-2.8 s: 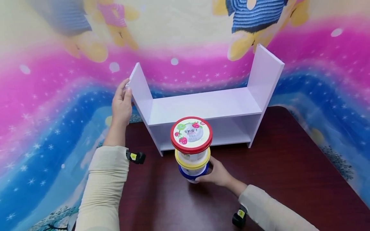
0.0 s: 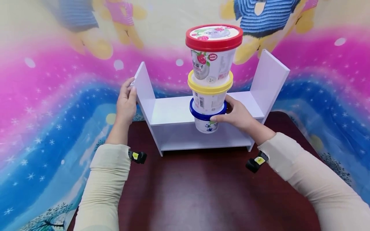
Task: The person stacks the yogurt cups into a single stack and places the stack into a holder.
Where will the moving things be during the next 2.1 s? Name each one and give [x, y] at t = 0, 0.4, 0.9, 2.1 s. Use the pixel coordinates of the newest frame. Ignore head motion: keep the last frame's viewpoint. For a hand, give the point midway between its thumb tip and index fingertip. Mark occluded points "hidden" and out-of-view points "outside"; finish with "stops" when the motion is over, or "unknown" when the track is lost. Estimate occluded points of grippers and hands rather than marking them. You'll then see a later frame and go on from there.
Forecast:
stack of three yogurt cups: [210, 83] [208, 78] [203, 75] [204, 75]
right hand: [213, 106] [212, 98] [208, 94] [208, 93]

